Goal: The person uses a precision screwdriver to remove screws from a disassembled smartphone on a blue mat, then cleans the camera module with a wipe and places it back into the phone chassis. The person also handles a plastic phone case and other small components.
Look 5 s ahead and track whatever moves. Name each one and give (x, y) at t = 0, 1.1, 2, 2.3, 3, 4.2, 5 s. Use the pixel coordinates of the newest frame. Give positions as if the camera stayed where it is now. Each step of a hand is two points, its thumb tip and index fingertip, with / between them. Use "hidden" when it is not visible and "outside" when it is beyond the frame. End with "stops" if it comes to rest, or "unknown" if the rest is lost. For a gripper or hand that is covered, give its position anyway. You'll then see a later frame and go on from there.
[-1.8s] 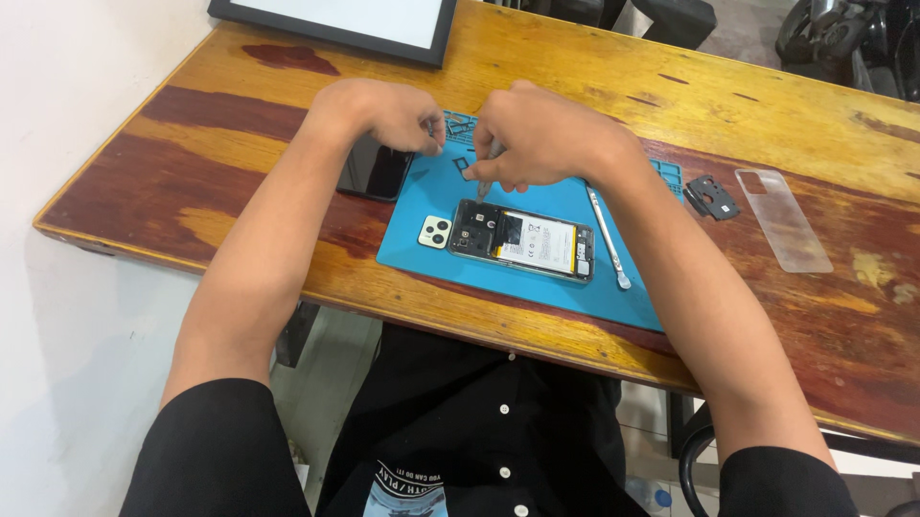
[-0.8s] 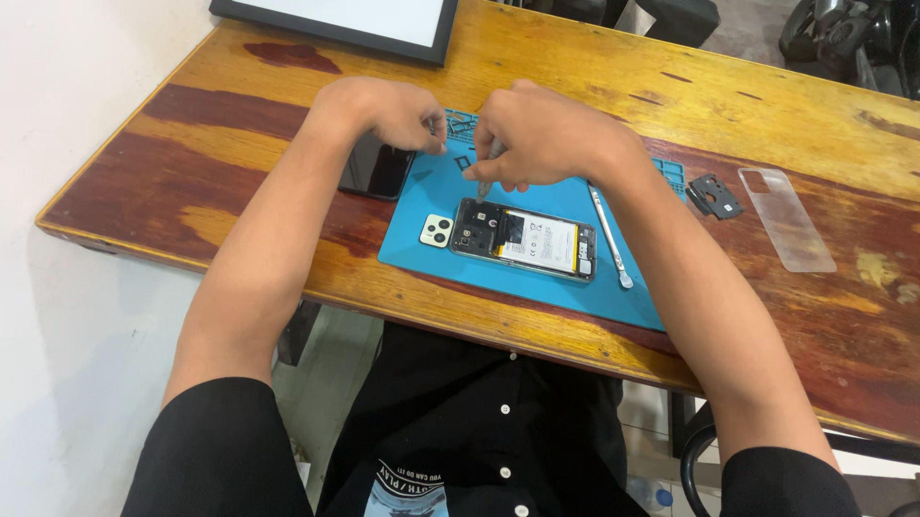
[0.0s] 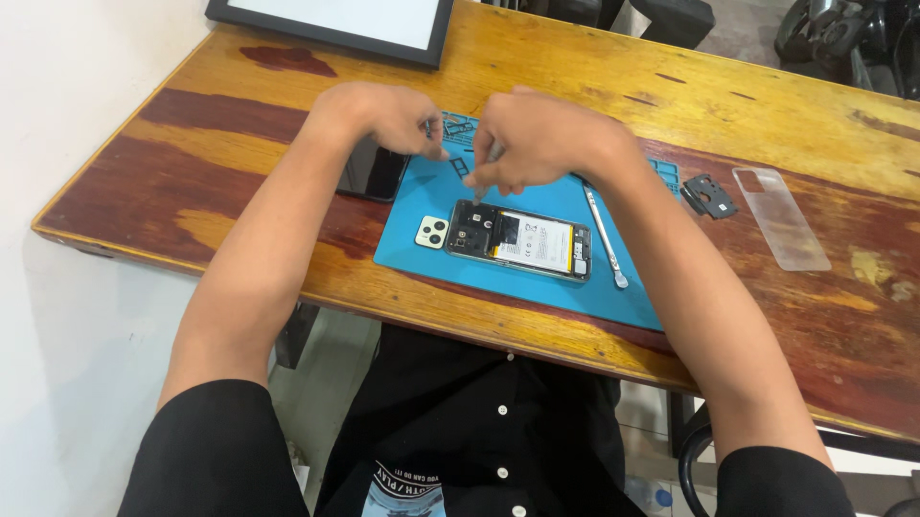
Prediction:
grey precision screwdriver: (487, 165) (503, 148) (506, 154) (506, 153) (508, 153) (499, 159) (484, 172)
left hand: (441, 164)/(429, 143) (445, 189)/(442, 155) unknown
right hand: (475, 185)/(492, 184) (487, 178)/(506, 176) (494, 180)/(501, 177) (494, 178)/(501, 176) (492, 178)/(507, 179) (479, 197)/(499, 180) (475, 202)/(467, 175)

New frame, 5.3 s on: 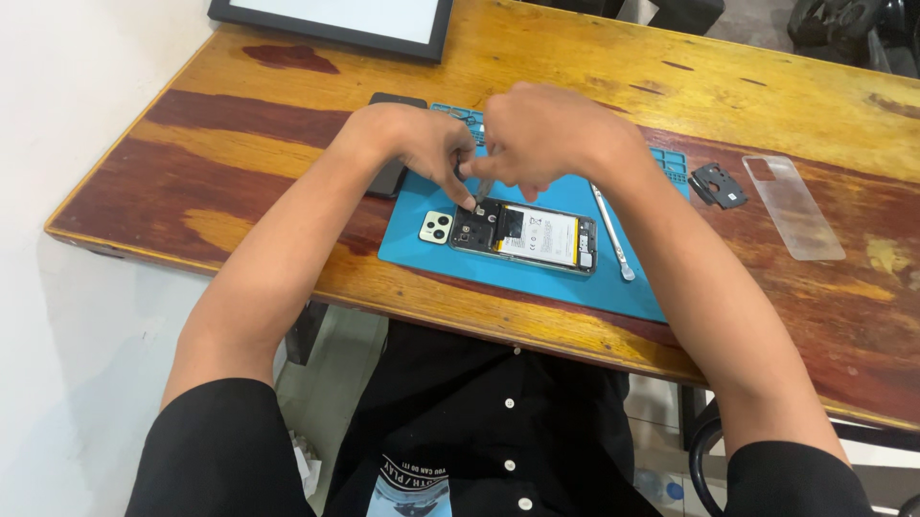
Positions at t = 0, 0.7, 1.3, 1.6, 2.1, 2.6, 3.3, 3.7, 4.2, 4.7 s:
grey precision screwdriver: (489, 175) (501, 151) (491, 163) (488, 164) (497, 162) (497, 159) (479, 157) (540, 95) (553, 107) (585, 133)
left hand: (463, 212)/(446, 178) (464, 214)/(450, 177) (462, 216)/(458, 183) (461, 214)/(449, 188) (456, 207)/(454, 171) (457, 208)/(454, 172) (455, 206)/(461, 179) (457, 211)/(462, 197) (460, 193)/(459, 187) (471, 160)/(450, 167)
right hand: (474, 173)/(524, 186) (479, 184)/(501, 166) (494, 187)/(467, 173) (484, 199)/(484, 170) (481, 175)/(518, 177) (488, 192)/(528, 181) (467, 187)/(469, 169) (529, 107)/(536, 90) (568, 90)/(589, 101) (574, 144)/(583, 129)

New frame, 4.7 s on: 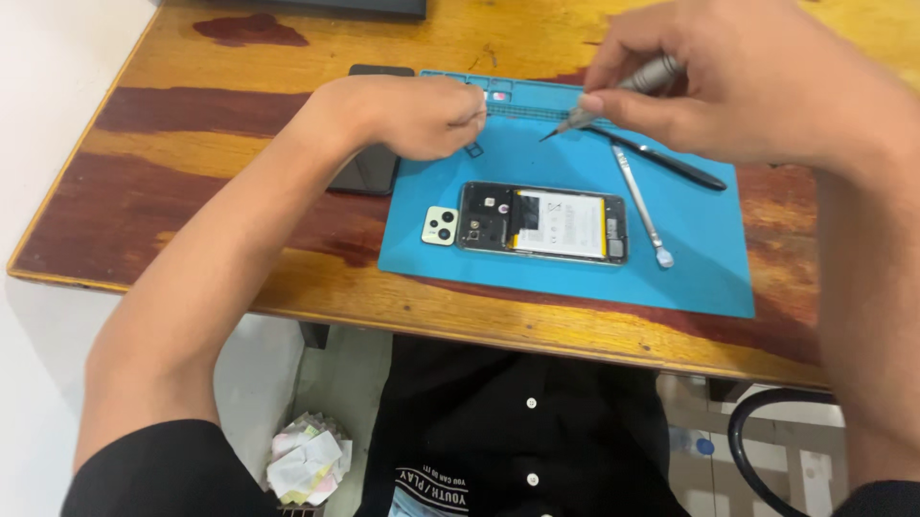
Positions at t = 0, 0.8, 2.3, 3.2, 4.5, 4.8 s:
grey precision screwdriver: (621, 92) (541, 177) (600, 130) stops
left hand: (477, 128)/(453, 137) (466, 145)/(465, 139) (515, 63)/(510, 90) (513, 41)/(516, 90) (517, 54)/(519, 94) (514, 52)/(517, 94)
right hand: (607, 109)/(617, 86) (535, 182)/(525, 161) (573, 140)/(581, 108) (585, 130)/(596, 102) stops

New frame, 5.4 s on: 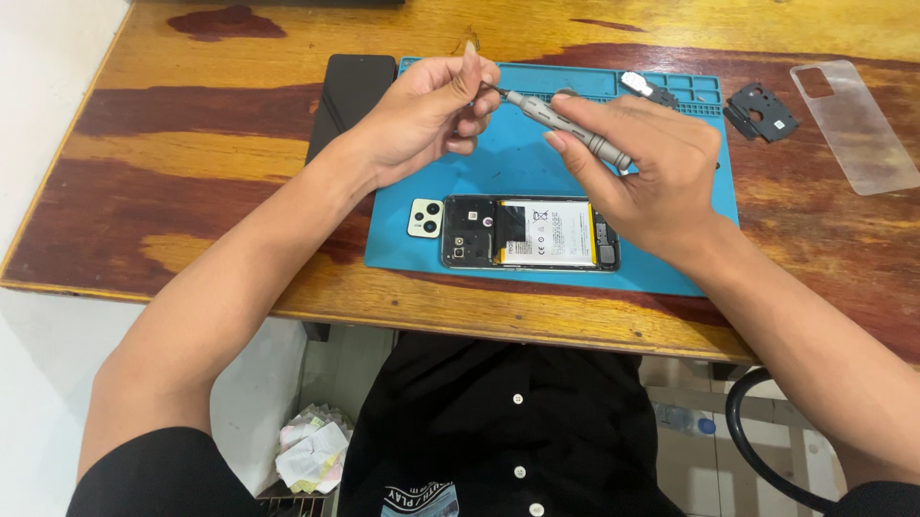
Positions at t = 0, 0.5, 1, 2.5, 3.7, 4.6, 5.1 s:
grey precision screwdriver: (566, 128) (566, 128) (576, 121) (598, 119) (601, 117) (501, 172) (480, 183)
left hand: (474, 54)/(486, 94) (478, 58)/(485, 96) (488, 71)/(493, 102) (495, 102)/(491, 135) (502, 112)/(496, 139) (445, 207)/(448, 226) (450, 222)/(411, 231)
right hand: (550, 136)/(561, 103) (550, 138)/(562, 105) (565, 129)/(585, 99) (589, 134)/(667, 103) (592, 128)/(664, 95) (500, 172)/(525, 134) (477, 187)/(495, 149)

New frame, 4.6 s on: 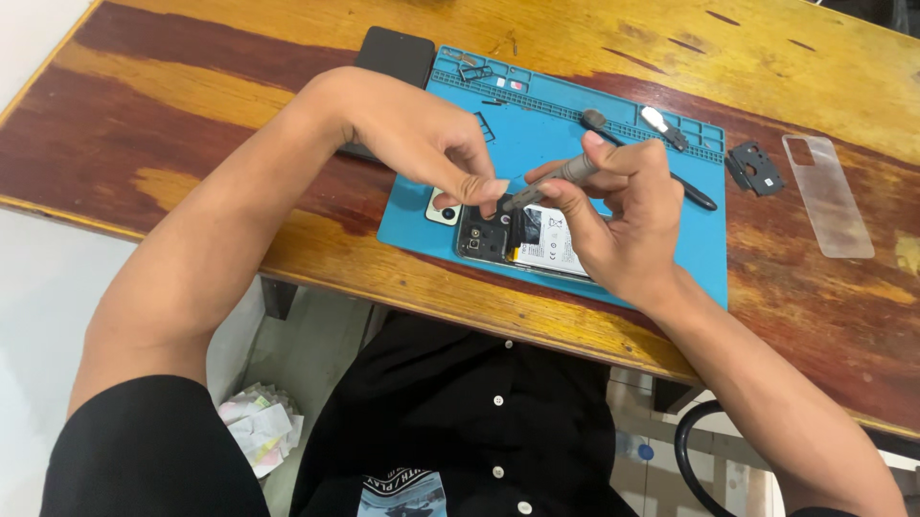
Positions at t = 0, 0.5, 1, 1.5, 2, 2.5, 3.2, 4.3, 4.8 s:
grey precision screwdriver: (553, 181) (532, 187) (519, 194) (528, 177) (520, 180) (509, 190) (585, 137) (614, 113) (616, 111)
left hand: (498, 203)/(475, 223) (495, 219)/(438, 222) (457, 199)/(476, 208) (454, 125)/(469, 122) (488, 141)/(491, 127) (517, 114)/(500, 101) (536, 83)/(519, 104) (548, 99)/(531, 125) (548, 95)/(530, 125)
right hand: (550, 181)/(589, 150) (525, 191)/(556, 158) (511, 208)/(532, 171) (552, 163)/(558, 160) (526, 204)/(541, 165) (504, 222)/(521, 172) (561, 145)/(621, 99) (592, 126)/(658, 92) (595, 127)/(658, 89)

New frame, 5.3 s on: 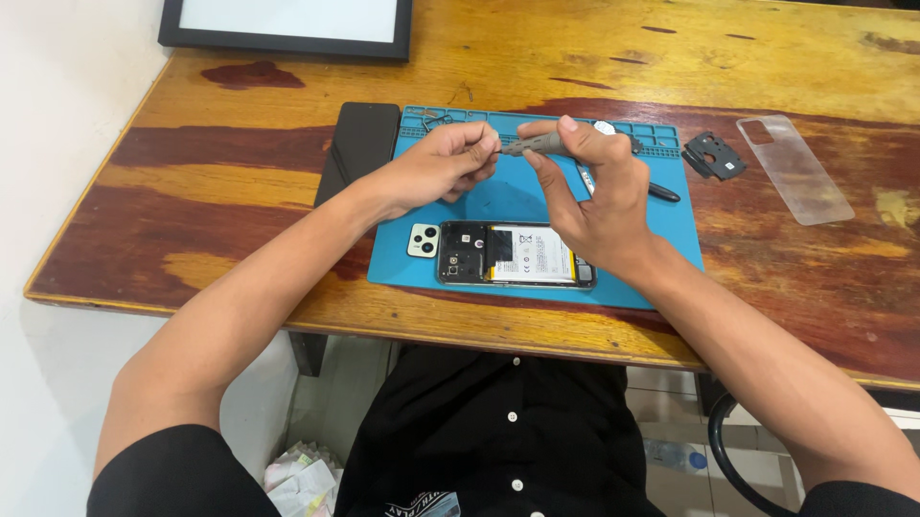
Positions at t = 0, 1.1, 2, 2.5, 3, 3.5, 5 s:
grey precision screwdriver: (539, 144) (514, 177) (497, 192) (496, 191) (510, 191) (639, 105) hidden
small black SIM tray: hidden hidden hidden (449, 169) (404, 201) stops
left hand: (497, 137)/(488, 165) (480, 201)/(484, 225) (454, 192)/(467, 199) (442, 176)/(445, 159) (439, 163)/(427, 151) (450, 210)/(455, 172) (415, 207)/(415, 151)
right hand: (530, 158)/(560, 121) (512, 188)/(522, 136) (494, 220)/(490, 158) (515, 200)/(509, 164) (508, 200)/(513, 168) (613, 91)/(618, 74) (598, 197)/(611, 162)

